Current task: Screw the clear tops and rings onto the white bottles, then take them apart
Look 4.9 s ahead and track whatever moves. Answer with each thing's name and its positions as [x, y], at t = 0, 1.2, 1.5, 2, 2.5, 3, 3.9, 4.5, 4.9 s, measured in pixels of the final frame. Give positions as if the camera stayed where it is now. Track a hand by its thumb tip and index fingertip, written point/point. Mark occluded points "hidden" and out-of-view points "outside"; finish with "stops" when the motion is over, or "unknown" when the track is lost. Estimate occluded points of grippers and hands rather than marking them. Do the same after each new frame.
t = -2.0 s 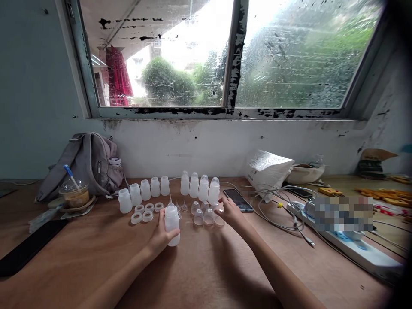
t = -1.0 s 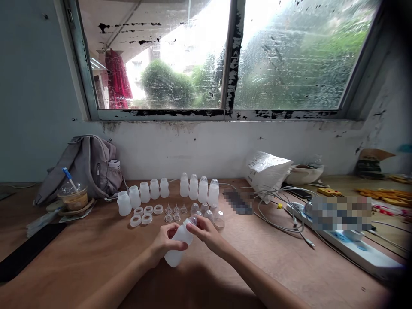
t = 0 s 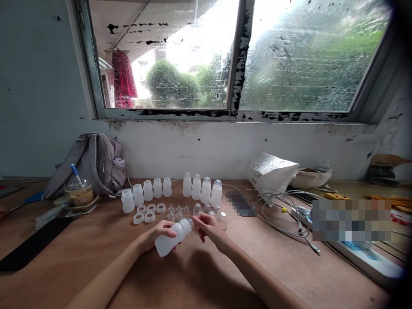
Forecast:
white baby bottle: [169, 240] [178, 225] [179, 225] [178, 182] [178, 186] stops
white screw ring: [185, 226] [199, 218] [200, 218] [194, 242] [194, 241] [190, 238] [185, 242] stops
clear bottle nipple: [191, 222] [203, 214] [203, 214] [194, 236] [195, 236] [192, 234] [189, 239] stops
left hand: [176, 235]/[183, 234] [181, 232]/[176, 209] [182, 219]/[181, 207] [182, 177]/[178, 173] [180, 182]/[178, 178] [180, 189]/[181, 185] [185, 245]/[189, 233] [186, 248]/[188, 238] [184, 246]/[187, 238]
right hand: [195, 216]/[199, 225] [204, 210]/[203, 210] [204, 211]/[203, 211] [197, 235]/[192, 235] [192, 241]/[192, 231] [191, 237]/[191, 232] [197, 243]/[188, 237] [194, 247]/[190, 241] [196, 243]/[190, 239]

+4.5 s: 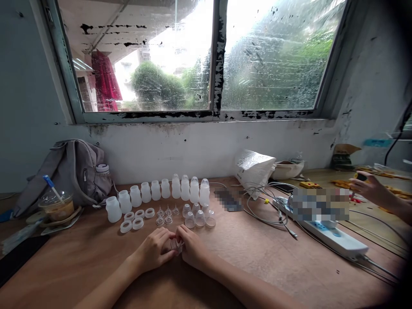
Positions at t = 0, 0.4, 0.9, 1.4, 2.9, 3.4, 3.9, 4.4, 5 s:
white screw ring: [173, 245] [172, 245] [165, 230] [150, 222] [145, 223] [149, 222] stops
clear bottle nipple: [178, 243] [180, 243] [180, 238] [176, 241] [176, 218] stops
white baby bottle: [176, 189] [176, 189] [176, 189] [176, 189] [176, 189] [176, 189] [176, 189] [169, 191] [166, 236]
clear dome cap: [176, 176] [176, 176] [176, 176] [176, 176] [176, 176] [176, 176] [175, 178] [170, 181] [168, 216]
white screw ring: [176, 180] [176, 180] [176, 180] [176, 180] [176, 180] [176, 180] [176, 182] [170, 185] [167, 222]
left hand: [175, 251]/[177, 241] [173, 249]/[176, 241] [162, 235]/[165, 232] [150, 224]/[149, 223] [151, 222]/[152, 216] [173, 186]/[174, 180] [178, 184]/[177, 177] [172, 188]/[168, 178] [167, 228]/[165, 214]
right hand: [184, 249]/[179, 243] [186, 245]/[179, 241] [187, 242]/[178, 237] [181, 237]/[178, 235] [180, 213]/[179, 213] [194, 215]/[190, 216] [197, 214]/[192, 215] [196, 214]/[191, 215] [190, 220]/[186, 222]

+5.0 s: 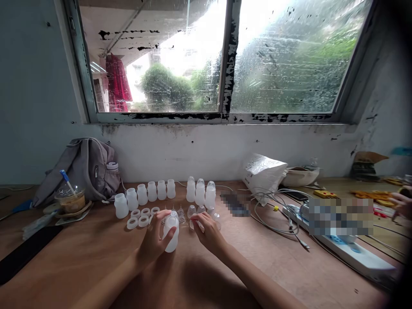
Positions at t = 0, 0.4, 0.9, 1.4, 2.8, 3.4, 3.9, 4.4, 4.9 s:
clear dome cap: [174, 215] [177, 217] [181, 220] [188, 232] [189, 231] [213, 200] [220, 224] [221, 232] [220, 231]
white screw ring: [173, 221] [175, 222] [179, 226] [183, 234] [183, 233] [179, 233] [179, 234] [180, 235] [178, 230]
left hand: [172, 227]/[170, 213] [177, 235]/[173, 215] [179, 239]/[177, 218] [183, 245]/[182, 226] [181, 245]/[181, 228] [178, 243]/[178, 226] [179, 245]/[179, 228] [179, 245]/[179, 228] [181, 245]/[179, 222]
right hand: [195, 222]/[191, 223] [194, 223]/[189, 224] [189, 232]/[185, 221] [184, 239]/[183, 227] [187, 237]/[185, 225] [210, 203]/[214, 194] [223, 236]/[221, 225] [220, 233]/[220, 221] [185, 238]/[183, 228]

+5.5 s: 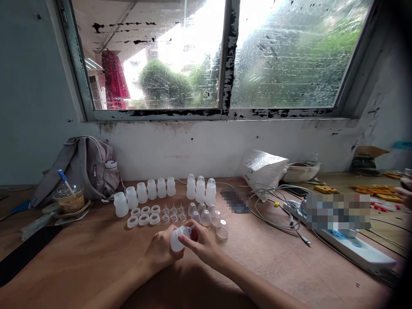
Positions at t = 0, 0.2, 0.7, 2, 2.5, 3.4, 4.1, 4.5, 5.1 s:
white baby bottle: [176, 242] [176, 243] [174, 248] [167, 264] [164, 265] [164, 267] [163, 266] [174, 247] [173, 227]
white screw ring: [183, 233] [184, 234] [183, 236] [182, 240] [182, 241] [183, 245] [183, 240] [192, 217] [189, 222]
clear bottle nipple: [189, 230] [189, 231] [189, 233] [187, 234] [188, 234] [190, 239] [189, 234] [197, 212] [194, 218]
left hand: [181, 246]/[179, 234] [180, 251]/[179, 241] [179, 259]/[180, 247] [184, 266]/[192, 255] [179, 266]/[183, 260] [179, 267]/[181, 265] [178, 263]/[184, 258] [175, 248]/[181, 233] [176, 239]/[171, 213]
right hand: [180, 236]/[184, 233] [180, 239]/[184, 236] [181, 242]/[186, 238] [180, 241]/[182, 238] [185, 240]/[181, 234] [187, 228]/[198, 239] [189, 230]/[193, 233] [200, 210]/[200, 213] [195, 217]/[197, 219]

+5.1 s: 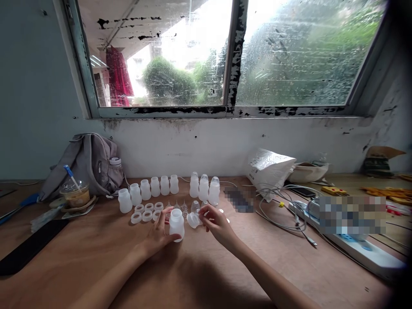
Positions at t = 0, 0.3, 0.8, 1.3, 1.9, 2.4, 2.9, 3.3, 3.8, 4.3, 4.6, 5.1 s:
white baby bottle: [176, 225] [177, 226] [186, 181] [185, 185] [181, 182] stops
white screw ring: [193, 221] [193, 221] [193, 245] [192, 244] [186, 239] [177, 243] [133, 231] [134, 228] stops
clear bottle nipple: [198, 216] [197, 216] [195, 239] [194, 239] [190, 237] [190, 241] [169, 225] stops
white baby bottle: [194, 187] [194, 187] [194, 187] [194, 187] [194, 187] [194, 187] [194, 187] [194, 187] [194, 187] [193, 189] [190, 185] [187, 197]
clear dome cap: [194, 174] [194, 174] [194, 174] [194, 174] [194, 174] [194, 174] [194, 174] [194, 174] [194, 174] [194, 175] [194, 176] [195, 189]
white ring with clear nipple: [194, 179] [194, 179] [194, 179] [194, 179] [194, 179] [194, 179] [194, 179] [194, 179] [194, 179] [193, 179] [193, 179] [192, 192]
left hand: [180, 237]/[175, 210] [175, 232]/[176, 217] [186, 185]/[184, 176] [185, 185]/[185, 179] [181, 225]/[186, 225] [179, 239]/[183, 235] [136, 235]/[133, 236] [134, 231]/[134, 231] [133, 232]/[135, 227] [140, 228]/[145, 223] [169, 201]/[170, 190] [192, 202]/[188, 195]
right hand: [199, 215]/[201, 217] [200, 217]/[200, 218] [196, 238]/[193, 237] [190, 248]/[191, 238] [192, 243]/[190, 238] [196, 245]/[191, 241] [174, 227]/[170, 222] [172, 224]/[170, 219] [189, 189]/[186, 185] [193, 181]/[192, 176] [191, 179]/[192, 173] [193, 180]/[196, 191]

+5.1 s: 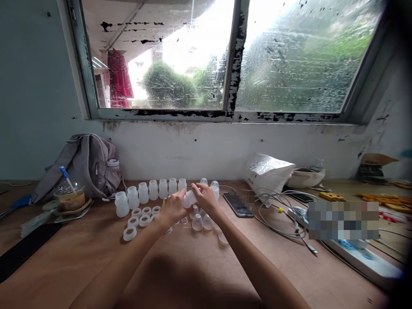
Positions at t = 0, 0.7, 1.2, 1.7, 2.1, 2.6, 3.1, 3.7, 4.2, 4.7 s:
white baby bottle: [186, 202] [173, 220] [165, 221] [156, 219] [165, 209] [176, 201] [176, 203] [177, 205] [164, 186] [173, 195]
clear dome cap: [195, 193] [196, 202] [204, 199] [212, 229] [209, 232] stops
white ring with clear nipple: [192, 197] [190, 205] [186, 213] [176, 212] [181, 204] [184, 194] [184, 188] [193, 187] [183, 243] [184, 249]
left hand: [192, 206]/[187, 199] [187, 218]/[190, 218] [185, 227]/[184, 224] [173, 225]/[167, 217] [180, 216]/[174, 209] [188, 207]/[184, 200] unknown
right hand: [193, 184]/[195, 195] [195, 190]/[200, 202] [210, 188]/[208, 200] [209, 230]/[209, 223] [201, 221]/[201, 213] [178, 187]/[186, 192] [197, 179]/[194, 180] [197, 177]/[196, 180] [183, 235]/[185, 235] unknown

